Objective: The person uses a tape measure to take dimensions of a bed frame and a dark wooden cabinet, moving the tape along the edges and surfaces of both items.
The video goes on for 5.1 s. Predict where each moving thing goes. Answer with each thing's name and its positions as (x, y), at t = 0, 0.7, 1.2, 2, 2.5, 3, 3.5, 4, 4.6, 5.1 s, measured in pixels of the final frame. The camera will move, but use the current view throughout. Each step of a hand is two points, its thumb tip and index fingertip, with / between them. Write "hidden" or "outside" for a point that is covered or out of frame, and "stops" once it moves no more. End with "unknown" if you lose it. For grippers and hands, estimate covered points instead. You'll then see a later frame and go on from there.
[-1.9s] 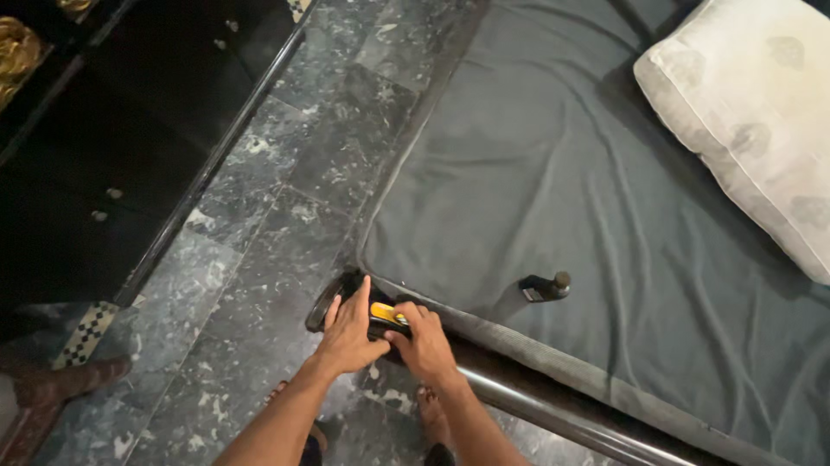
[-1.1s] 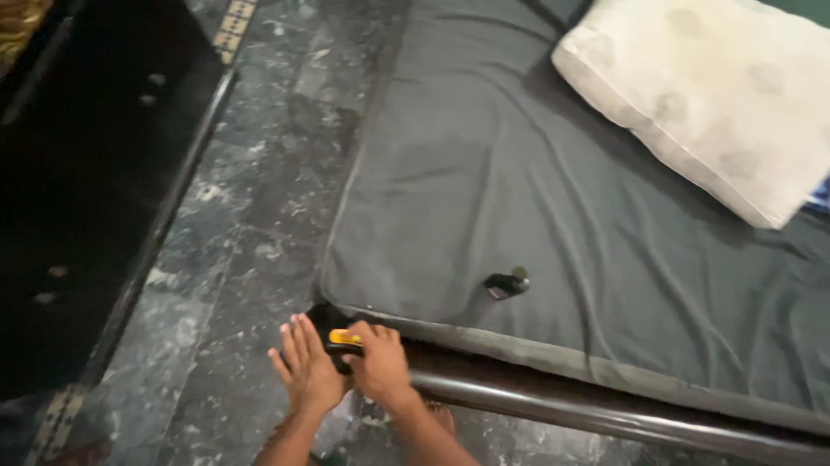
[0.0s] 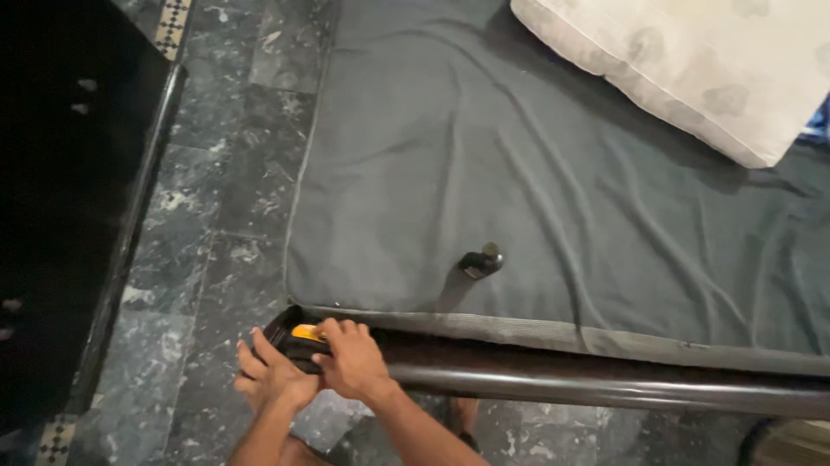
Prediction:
yellow and black brush: (311, 338) (327, 340) (315, 342) (327, 336) (343, 338) (384, 340) (394, 341) (375, 343) (329, 339) (290, 344)
left hand: (328, 373)/(250, 334) (340, 385)/(246, 331) (340, 382)/(250, 332) (338, 385)/(247, 329) (340, 385)/(247, 332) (339, 383)/(249, 330) (339, 385)/(249, 330) (342, 388)/(248, 330) (338, 388)/(242, 339) (313, 380)/(243, 342)
right hand: (317, 360)/(318, 332) (332, 365)/(329, 338) (325, 366)/(318, 336) (334, 361)/(336, 333) (355, 360)/(354, 332) (390, 363)/(388, 333) (401, 362)/(400, 334) (386, 362)/(382, 333) (333, 353)/(333, 325) (283, 370)/(297, 334)

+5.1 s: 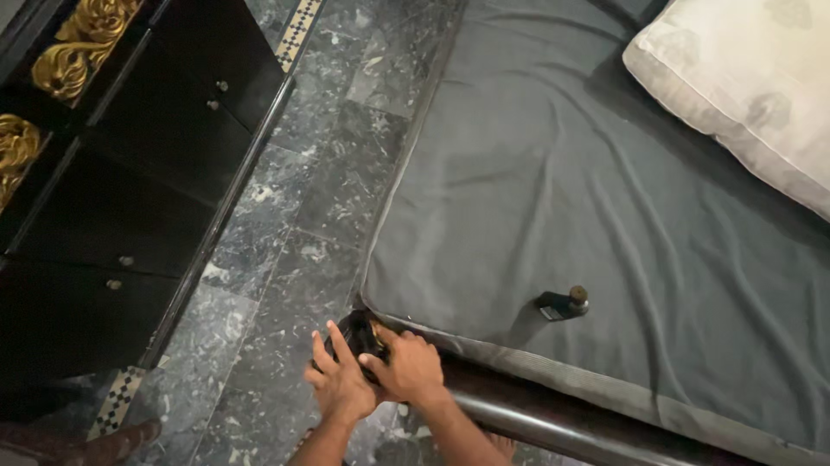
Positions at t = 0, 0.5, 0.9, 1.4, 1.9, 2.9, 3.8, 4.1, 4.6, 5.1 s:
yellow and black brush: (373, 338) (372, 331) (372, 332) (436, 352) (444, 357) (507, 375) (457, 346) (513, 356) (490, 349) (543, 364)
left hand: (383, 378)/(329, 325) (395, 378)/(355, 330) (398, 381)/(351, 323) (408, 392)/(332, 320) (406, 388)/(334, 316) (406, 381)/(357, 317) (439, 386)/(389, 322) (436, 379)/(392, 319) (431, 380)/(393, 315) (437, 373)/(405, 310)
right hand: (364, 362)/(380, 330) (358, 349)/(369, 327) (355, 344)/(370, 319) (423, 365)/(426, 343) (447, 381)/(448, 358) (518, 386)/(512, 370) (467, 365)/(462, 344) (524, 377)/(516, 356) (501, 370)/(495, 349) (550, 379)/(548, 360)

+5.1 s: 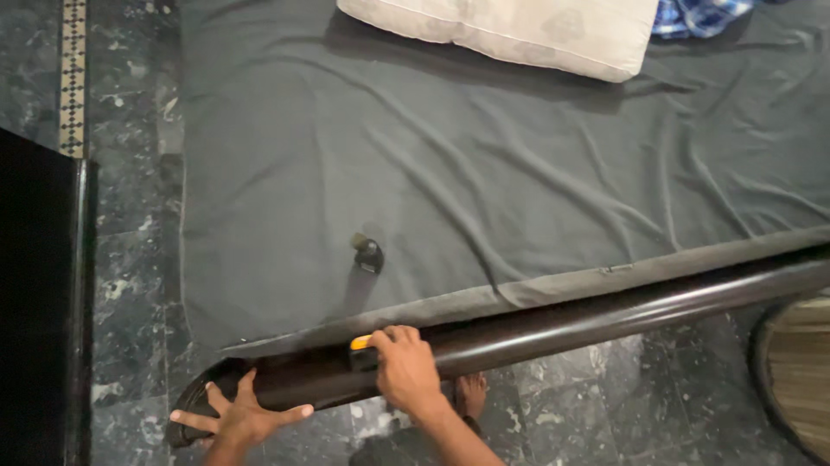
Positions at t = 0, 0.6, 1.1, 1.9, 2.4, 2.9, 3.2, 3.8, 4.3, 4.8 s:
yellow and black brush: (370, 348) (420, 332) (445, 339) (432, 326) (464, 317) (438, 321) (477, 314) (414, 330) (423, 342) (435, 333)
left hand: (306, 411)/(254, 372) (431, 381)/(367, 341) (421, 387)/(363, 349) (430, 369)/(378, 325) (467, 335)/(473, 305) (440, 335)/(443, 305) (477, 327)/(482, 299) (418, 346)/(420, 317) (424, 355)/(427, 325) (437, 347)/(439, 317)
right hand: (382, 357)/(372, 342) (431, 344)/(424, 327) (455, 352)/(445, 334) (446, 348)/(435, 323) (528, 322)/(549, 288) (517, 341)/(546, 288) (515, 343)/(547, 290) (503, 353)/(539, 297) (513, 360)/(547, 304) (517, 353)/(551, 298)

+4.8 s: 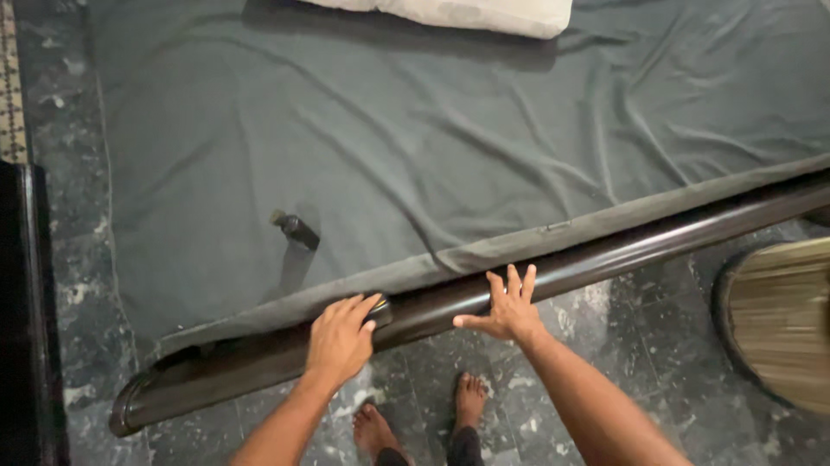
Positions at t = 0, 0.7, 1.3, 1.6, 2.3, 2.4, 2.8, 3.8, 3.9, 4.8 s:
yellow and black brush: (370, 311) (343, 315) (329, 319) (287, 331) (305, 325) (266, 336) (295, 327) (287, 332) (260, 341) (294, 337)
left hand: (372, 324)/(373, 294) (347, 327)/(349, 299) (330, 334)/(333, 304) (290, 343)/(292, 314) (304, 338)/(309, 311) (269, 347)/(274, 321) (297, 344)/(300, 314) (288, 356)/(293, 321) (258, 361)/(261, 326) (297, 357)/(299, 322)

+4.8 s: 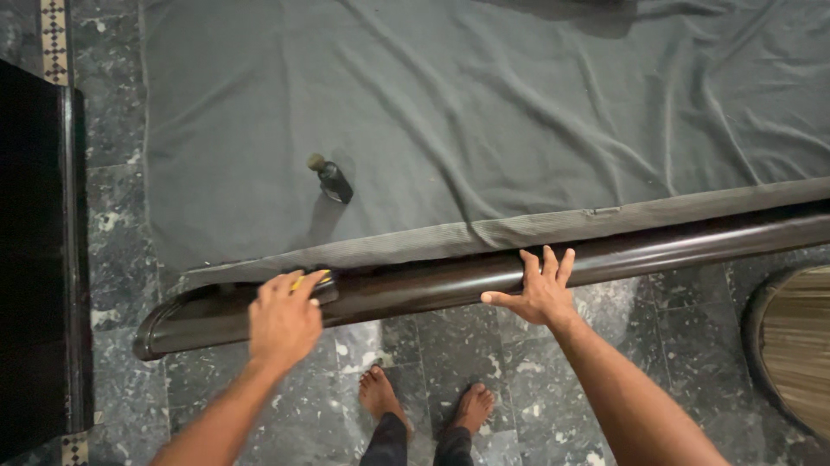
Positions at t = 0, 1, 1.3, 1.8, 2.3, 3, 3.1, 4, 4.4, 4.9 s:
yellow and black brush: (313, 286) (196, 315) (277, 302) (396, 278) (397, 276) (265, 310) (243, 314) (302, 293) (411, 268) (504, 247)
left hand: (314, 306)/(319, 271) (200, 334)/(202, 300) (283, 324)/(287, 289) (400, 299)/(405, 266) (400, 297)/(406, 265) (270, 328)/(270, 295) (250, 331)/(250, 299) (312, 313)/(301, 282) (422, 285)/(409, 259) (514, 267)/(505, 238)

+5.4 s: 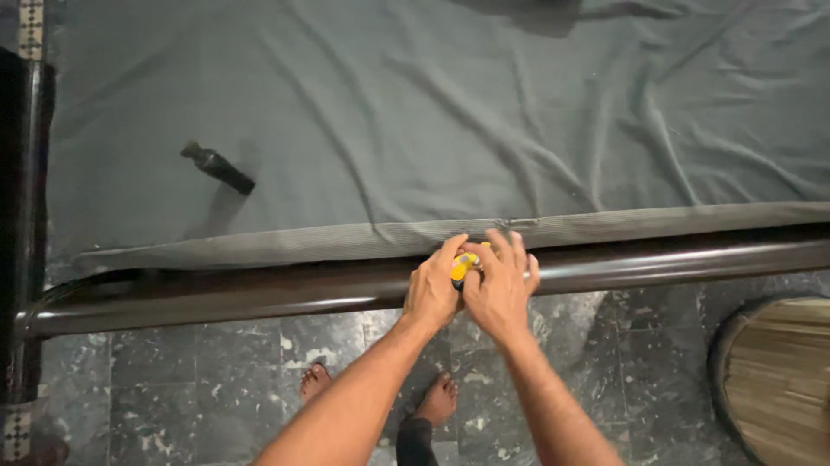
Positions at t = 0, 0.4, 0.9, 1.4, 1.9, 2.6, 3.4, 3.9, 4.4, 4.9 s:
yellow and black brush: (466, 267) (490, 262) (465, 273) (481, 263) (498, 262) (479, 265) (514, 264) (489, 278) (580, 271) (493, 286)
left hand: (463, 277)/(462, 235) (460, 327)/(453, 255) (447, 317)/(437, 274) (441, 321)/(442, 266) (441, 323)/(439, 265) (440, 321)/(437, 263) (444, 315)/(441, 266) (444, 323)/(443, 275) (450, 329)/(449, 274) (454, 332)/(445, 280)
right hand: (475, 271)/(470, 246) (485, 264)/(492, 244) (455, 286)/(461, 256) (469, 276)/(479, 246) (488, 274)/(495, 245) (471, 278)/(476, 247) (507, 277)/(509, 246) (480, 294)/(479, 261) (568, 282)/(578, 254) (484, 304)/(491, 270)

